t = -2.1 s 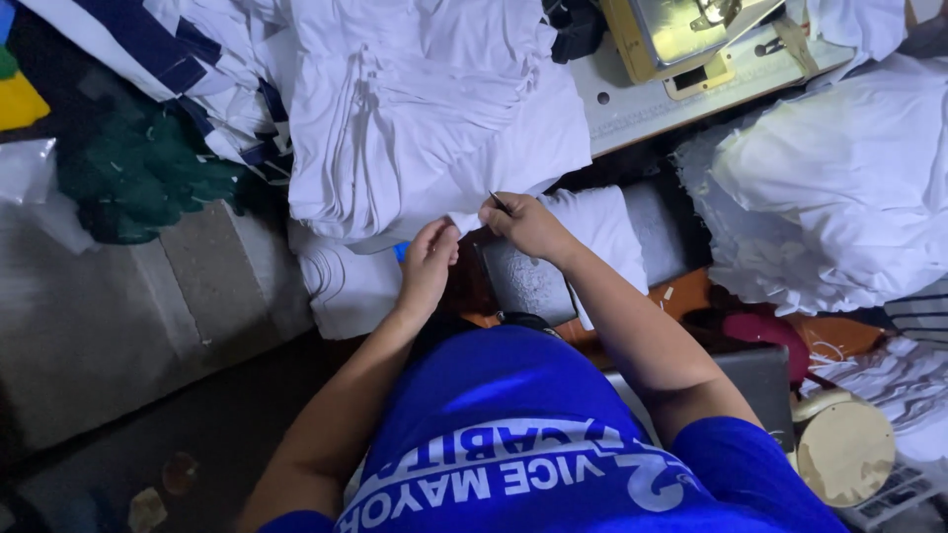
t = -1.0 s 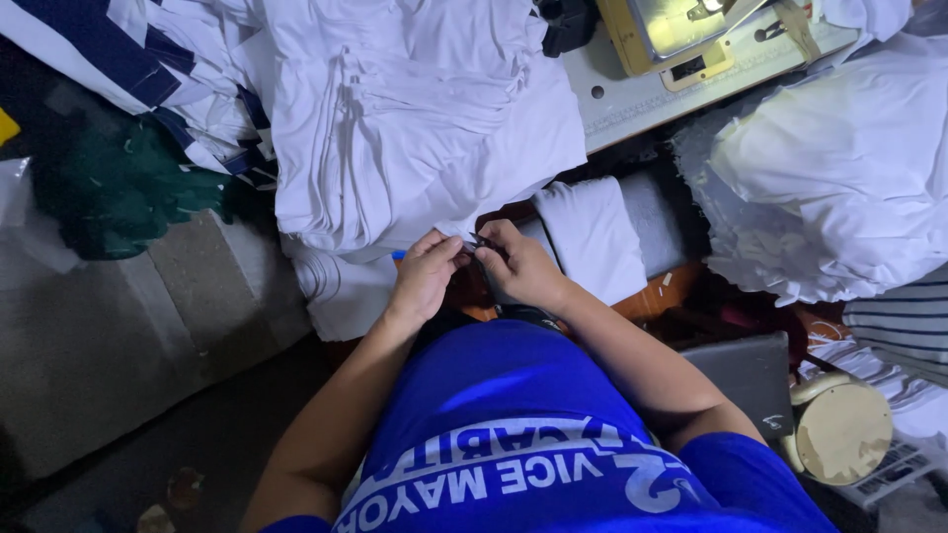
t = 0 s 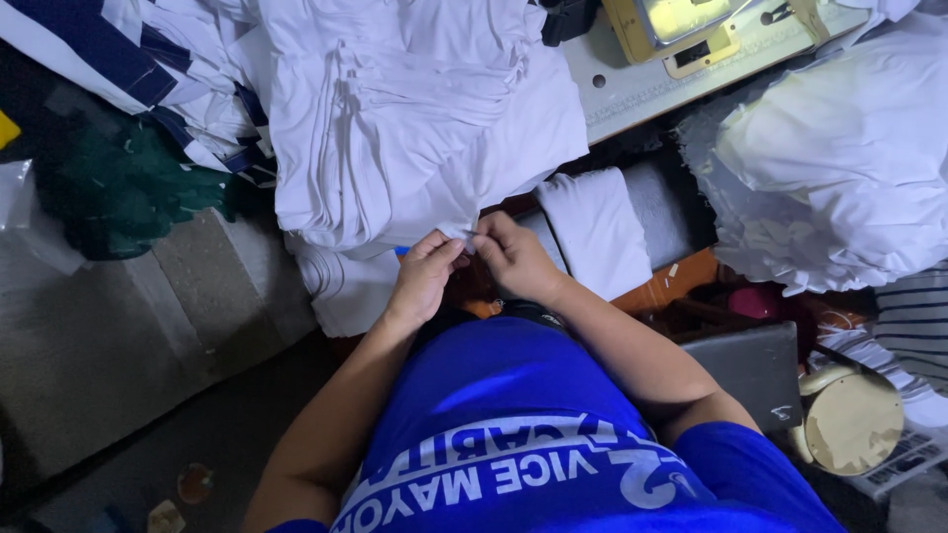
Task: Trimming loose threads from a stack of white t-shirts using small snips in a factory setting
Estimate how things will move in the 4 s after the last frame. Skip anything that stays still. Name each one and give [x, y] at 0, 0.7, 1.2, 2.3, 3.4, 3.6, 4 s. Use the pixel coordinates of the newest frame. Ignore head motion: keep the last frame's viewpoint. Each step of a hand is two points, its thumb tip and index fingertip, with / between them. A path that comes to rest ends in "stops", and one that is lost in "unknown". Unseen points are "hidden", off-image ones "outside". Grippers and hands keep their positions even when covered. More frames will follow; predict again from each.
pink thread snips: [480, 237] [517, 249] [517, 247] [451, 145] [435, 133] stops
stack of white t-shirts: [409, 116] [413, 89] [417, 92] [398, 104] [389, 93] stops
black phone on a grip holder: [566, 18] [566, 18] [566, 18] [566, 18] outside outside outside
left hand: [462, 238]/[465, 238] [399, 125]/[346, 73] [399, 116]/[361, 73] [512, 250]/[497, 212] [482, 173]/[476, 177] [485, 175]/[477, 181] [488, 185]/[484, 179]
right hand: [478, 239]/[479, 235] [498, 247]/[501, 238] [495, 249]/[498, 252] [474, 156]/[459, 138] outside outside outside

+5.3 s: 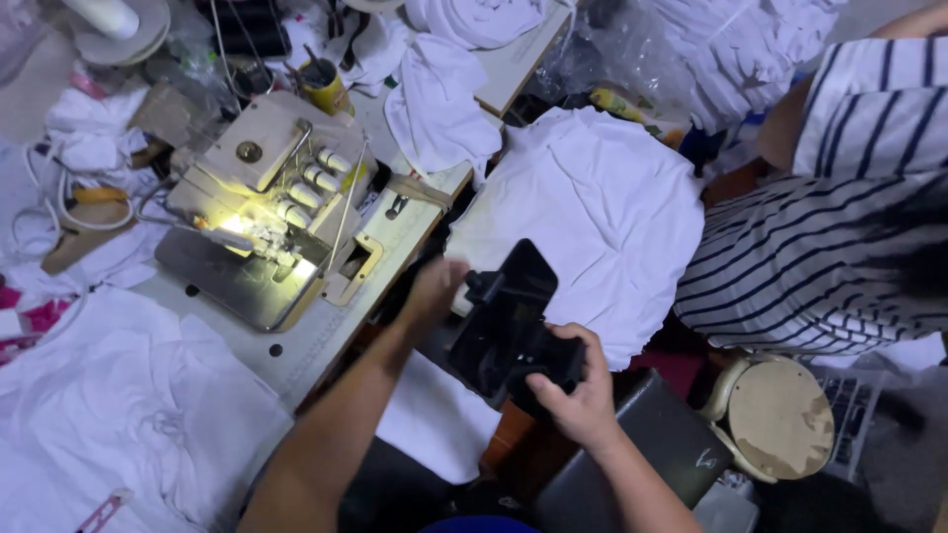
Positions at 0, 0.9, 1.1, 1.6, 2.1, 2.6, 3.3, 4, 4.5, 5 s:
pink thread snips: [101, 515] [101, 515] [101, 515] [101, 515] [101, 515] [101, 515] [101, 515] [101, 515] [132, 492] outside
stack of white t-shirts: [111, 422] [111, 422] [111, 422] [111, 422] [111, 422] [111, 422] [111, 422] [111, 422] [126, 457] [125, 474]
black phone on a grip holder: [515, 333] [509, 212] [446, 111] [395, 59] [384, 56] [375, 51] [372, 150] stops
left hand: [458, 266]/[456, 290] [429, 266]/[426, 231] [405, 291]/[409, 260] [403, 274]/[405, 255] [400, 271]/[402, 255] [397, 270]/[400, 255] [363, 353]/[358, 340] outside outside outside
right hand: [533, 375]/[556, 332] [520, 238]/[546, 212] [452, 119]/[479, 105] [386, 59]/[412, 46] [373, 50]/[396, 39] [361, 42]/[388, 32] [402, 227]/[416, 193] outside outside/[69, 514] outside

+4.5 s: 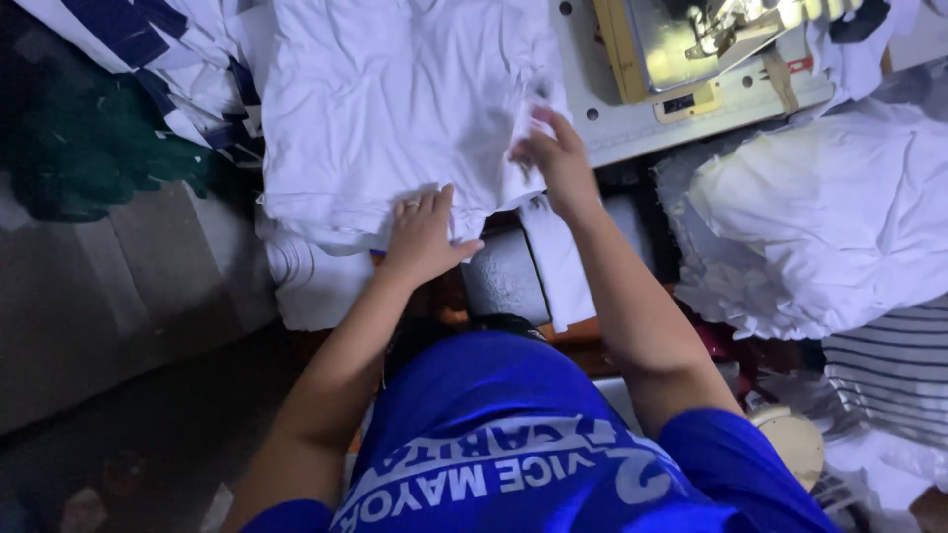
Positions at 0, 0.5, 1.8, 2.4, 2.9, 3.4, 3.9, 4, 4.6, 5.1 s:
pink thread snips: [530, 136] [568, 252] [497, 224] [490, 232] [489, 230] [493, 231] [510, 200] [524, 214] [492, 233] [492, 196]
stack of white t-shirts: [400, 111] [408, 128] stops
left hand: [478, 245]/[449, 187] [465, 221]/[456, 200] [295, 167]/[300, 151] [364, 211]/[366, 191] [259, 175]/[303, 203] [431, 181]/[425, 166] [433, 198]/[428, 183] [425, 201]/[423, 191] [430, 192]/[429, 190] [430, 179]/[423, 175]
right hand: [534, 138]/[531, 112] [559, 258]/[553, 257] [472, 227]/[481, 232] [467, 240]/[472, 240] [462, 237]/[468, 239] [466, 236]/[474, 238] [484, 193]/[486, 201] [502, 214]/[500, 219] [466, 231]/[472, 240] [470, 190]/[465, 185]

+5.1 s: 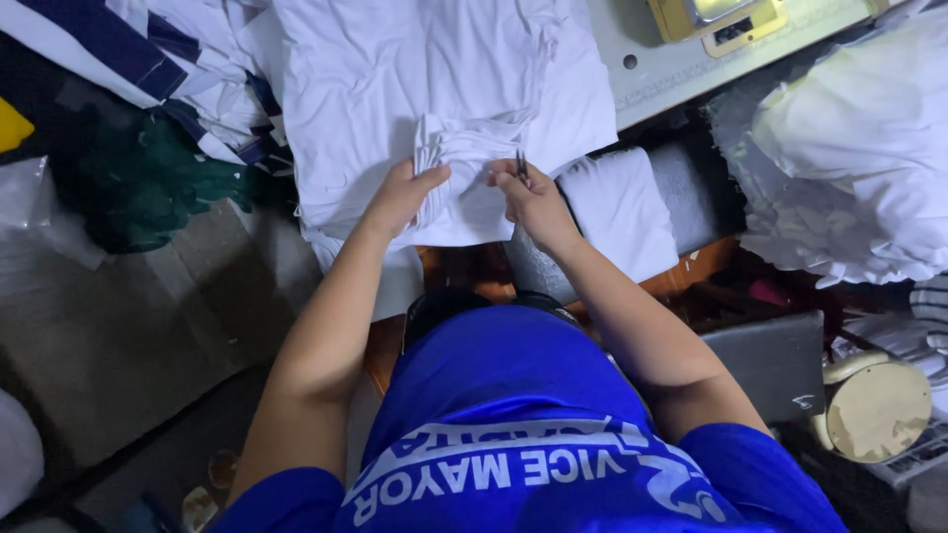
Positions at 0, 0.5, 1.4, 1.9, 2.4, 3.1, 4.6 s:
pink thread snips: [523, 175] [549, 190] [522, 198] [512, 176] [515, 189] [523, 196] [519, 204]
left hand: [455, 166]/[448, 161] [321, 69]/[314, 30] [478, 217]/[481, 218] [473, 214]/[474, 210] [453, 189]/[460, 184] [494, 233]/[493, 210] [478, 223]/[480, 206]
right hand: [498, 173]/[492, 167] [526, 192]/[526, 189] [505, 208]/[493, 194] [488, 186]/[489, 191] [502, 195]/[492, 194] [495, 200]/[503, 202] [490, 216]/[498, 214]

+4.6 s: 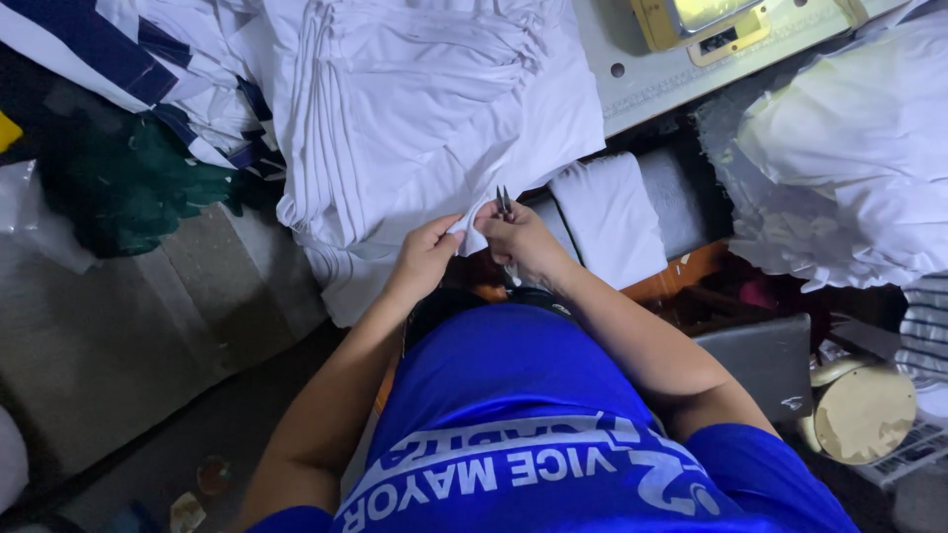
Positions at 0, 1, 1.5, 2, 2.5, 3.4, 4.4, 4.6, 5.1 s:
pink thread snips: [505, 210] [559, 219] [544, 120] [562, 111] stops
stack of white t-shirts: [415, 118] [431, 97] [403, 64] [396, 67] [376, 62] [389, 113] [304, 51] [252, 24] [380, 137]
left hand: [464, 229]/[467, 212] [335, 84]/[324, 63] [378, 95]/[313, 17] [376, 93]/[352, 25] [407, 164]/[409, 129] [274, 185]/[280, 188] [397, 188]/[371, 173] [236, 69]/[141, 74] unknown
right hand: [475, 222]/[483, 220] [536, 224]/[538, 221] [540, 136]/[542, 107] [426, 160]/[423, 153] [454, 116]/[409, 140] [458, 226]/[481, 216] [291, 64]/[279, 26] [352, 63]/[342, 17] [451, 57]/outside

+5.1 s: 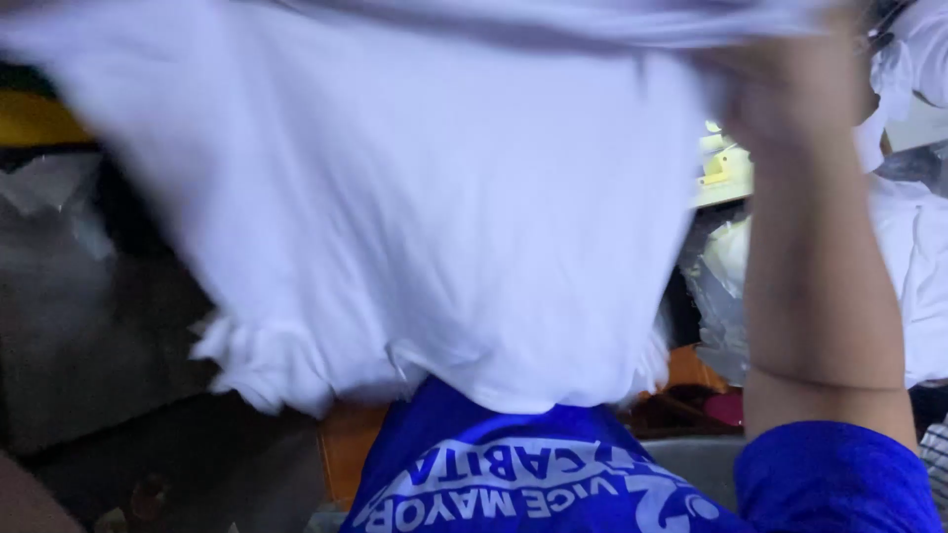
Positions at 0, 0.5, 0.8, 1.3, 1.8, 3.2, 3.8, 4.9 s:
pink thread snips: [566, 209] [566, 209] [566, 209] [566, 209] [566, 209] [566, 209] [566, 209] [601, 277]
stack of white t-shirts: [437, 192] [516, 95] [434, 162] [453, 142] [431, 87] [440, 106] [468, 136] [472, 218]
right hand: [503, 148]/[511, 98] [505, 216]/[525, 154] [456, 273]/[453, 250] [464, 234]/[465, 221] [508, 164]/[508, 143] [460, 203]/[456, 202] [476, 274]/[477, 255] [594, 284]/[592, 280]

